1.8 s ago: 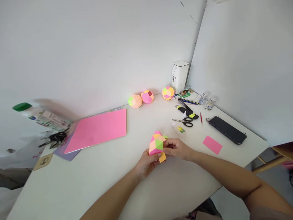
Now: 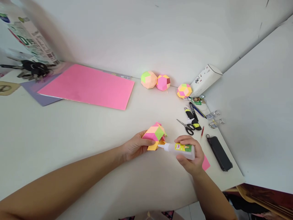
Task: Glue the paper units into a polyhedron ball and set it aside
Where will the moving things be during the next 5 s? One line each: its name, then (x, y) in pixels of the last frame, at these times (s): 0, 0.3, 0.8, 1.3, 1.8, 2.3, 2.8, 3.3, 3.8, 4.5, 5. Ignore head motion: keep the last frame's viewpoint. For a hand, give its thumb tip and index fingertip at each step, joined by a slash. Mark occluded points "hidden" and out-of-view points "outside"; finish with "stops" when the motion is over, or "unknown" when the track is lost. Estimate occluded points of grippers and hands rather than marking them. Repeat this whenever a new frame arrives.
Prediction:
unfinished multicolored paper ball: (154, 135) (154, 135) (154, 136) (154, 136) (154, 136) (154, 136) (154, 136) (154, 136) (154, 136) (150, 129) (152, 130)
small translucent glue bottle: (179, 149) (179, 149) (180, 149) (180, 150) (180, 149) (181, 151) (181, 151) (181, 149) (178, 147) (181, 129) hidden
left hand: (157, 143)/(163, 134) (158, 143)/(164, 134) (158, 144)/(164, 134) (158, 144)/(164, 135) (158, 144)/(164, 133) (158, 144)/(163, 135) (157, 143)/(163, 133) (157, 144)/(162, 134) (157, 144)/(162, 134) (152, 136)/(156, 132) (153, 137)/(158, 134)
right hand: (178, 155)/(181, 144) (177, 155)/(181, 144) (177, 153)/(181, 143) (177, 156)/(180, 144) (177, 157)/(180, 144) (176, 161)/(180, 146) (175, 161)/(180, 147) (177, 159)/(180, 144) (178, 150)/(176, 141) (177, 134)/(187, 139) (163, 144)/(166, 143)

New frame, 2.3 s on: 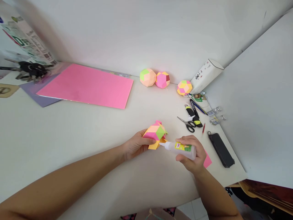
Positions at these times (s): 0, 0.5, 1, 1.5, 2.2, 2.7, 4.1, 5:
unfinished multicolored paper ball: (154, 134) (154, 134) (154, 134) (154, 134) (150, 127) (152, 128) (154, 132) (156, 134)
small translucent glue bottle: (181, 149) (180, 149) (180, 147) (177, 145) (180, 126) hidden (180, 136) (180, 136)
orange folded paper unit: (163, 141) (163, 141) (163, 141) (163, 141) (163, 141) (163, 142) (163, 144) (161, 148)
left hand: (158, 142)/(163, 133) (158, 141)/(163, 131) (158, 142)/(163, 132) (157, 142)/(163, 132) (152, 134)/(156, 130) (153, 135)/(158, 132) (157, 140)/(162, 131) (158, 143)/(162, 133)
right hand: (176, 159)/(181, 144) (176, 159)/(180, 144) (177, 156)/(181, 142) (179, 148)/(177, 139) (177, 132)/(188, 136) (164, 142)/(167, 141) (164, 140)/(164, 142) (163, 144)/(164, 146)

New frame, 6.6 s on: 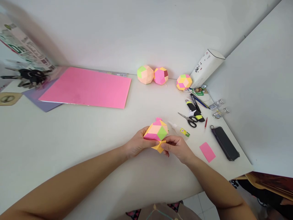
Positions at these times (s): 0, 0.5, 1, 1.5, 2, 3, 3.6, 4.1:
unfinished multicolored paper ball: (156, 133) (157, 134) (161, 133) (156, 134) (154, 135) (150, 128) stops
small translucent glue bottle: (182, 131) (182, 131) (182, 131) (182, 131) (182, 131) (176, 132) (170, 135) (171, 136)
orange folded paper unit: (161, 147) (162, 148) (163, 145) (161, 145) (161, 145) (154, 137) (152, 141) (152, 141)
left hand: (160, 143)/(162, 133) (159, 141)/(164, 132) (163, 143)/(167, 140) (163, 143)/(164, 143) (161, 142)/(162, 138) (153, 134)/(160, 127) (153, 138)/(160, 128) (154, 137)/(160, 127)
right hand: (161, 145)/(162, 146) (162, 145)/(162, 145) (164, 141)/(165, 143) (162, 142)/(163, 144) (162, 143)/(162, 146) (178, 135)/(175, 128) (177, 134)/(169, 133) (176, 134)/(169, 136)

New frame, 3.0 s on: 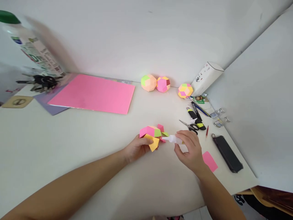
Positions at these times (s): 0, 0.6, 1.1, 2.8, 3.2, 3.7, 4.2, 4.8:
small translucent glue bottle: (177, 139) (171, 142) (171, 144) (180, 151) stops
orange folded paper unit: (154, 144) (153, 148) (153, 148) (155, 151) stops
left hand: (154, 141)/(161, 134) (154, 146)/(161, 135) (154, 145)/(160, 134) (156, 149)/(163, 137) stops
right hand: (179, 143)/(175, 136) (178, 142)/(170, 141) (176, 142)/(169, 143) (179, 161)/(182, 145) (177, 166)/(180, 148) (177, 167)/(180, 148) (176, 167)/(180, 149) (177, 164)/(179, 146)

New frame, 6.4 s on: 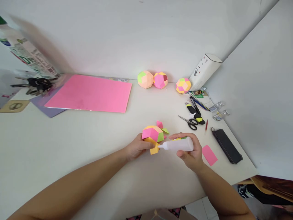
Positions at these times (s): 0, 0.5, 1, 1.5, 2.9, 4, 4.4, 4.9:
unfinished multicolored paper ball: (153, 136) (152, 136) (147, 130) (151, 134) (150, 130) (150, 131) (151, 132) (152, 133)
small translucent glue bottle: (179, 145) (182, 132) (177, 126) (176, 124) (176, 124) (186, 125) (184, 137) (184, 141)
orange folded paper unit: (154, 149) (154, 147) (151, 138) (154, 144) (153, 139) (153, 139) (153, 140) (155, 142)
left hand: (156, 147)/(163, 136) (155, 144)/(163, 133) (151, 135)/(154, 129) (155, 141)/(160, 133) (153, 134)/(159, 130) (154, 134)/(160, 130) (154, 135)/(160, 131) (155, 138)/(161, 132)
right hand: (178, 152)/(179, 137) (185, 134)/(187, 130) (177, 132)/(180, 136) (168, 137)/(168, 134) (167, 144)/(162, 138) (182, 129)/(188, 122) (182, 141)/(186, 132) (179, 145)/(184, 135)

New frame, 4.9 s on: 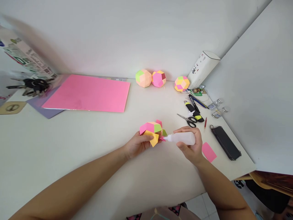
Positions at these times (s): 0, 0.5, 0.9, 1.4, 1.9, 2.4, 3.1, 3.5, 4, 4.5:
small translucent glue bottle: (182, 138) (182, 139) (180, 141) (182, 140) (183, 139) (178, 124) (181, 126) stops
orange folded paper unit: (154, 140) (155, 140) (154, 141) (155, 141) (154, 140) (152, 139) (152, 146) (153, 146) (154, 147) (155, 147)
pink folded paper unit: (162, 139) (162, 139) (162, 139) (162, 139) (162, 139) (162, 139) (162, 139) (160, 146) (167, 142) (168, 141)
left hand: (154, 136)/(160, 130) (155, 137)/(160, 131) (155, 136)/(160, 132) (155, 137)/(160, 132) (154, 136)/(160, 131) (152, 135)/(159, 131) (153, 145)/(163, 135) (153, 143)/(160, 137) (152, 145)/(159, 139) (151, 136)/(160, 134)
right hand: (177, 143)/(183, 133) (177, 145)/(183, 134) (175, 149)/(182, 136) (176, 144)/(183, 133) (177, 142)/(184, 133) (177, 129)/(185, 132) (169, 148)/(169, 147) (164, 148)/(164, 150) (168, 144)/(168, 144) (168, 145)/(169, 144)

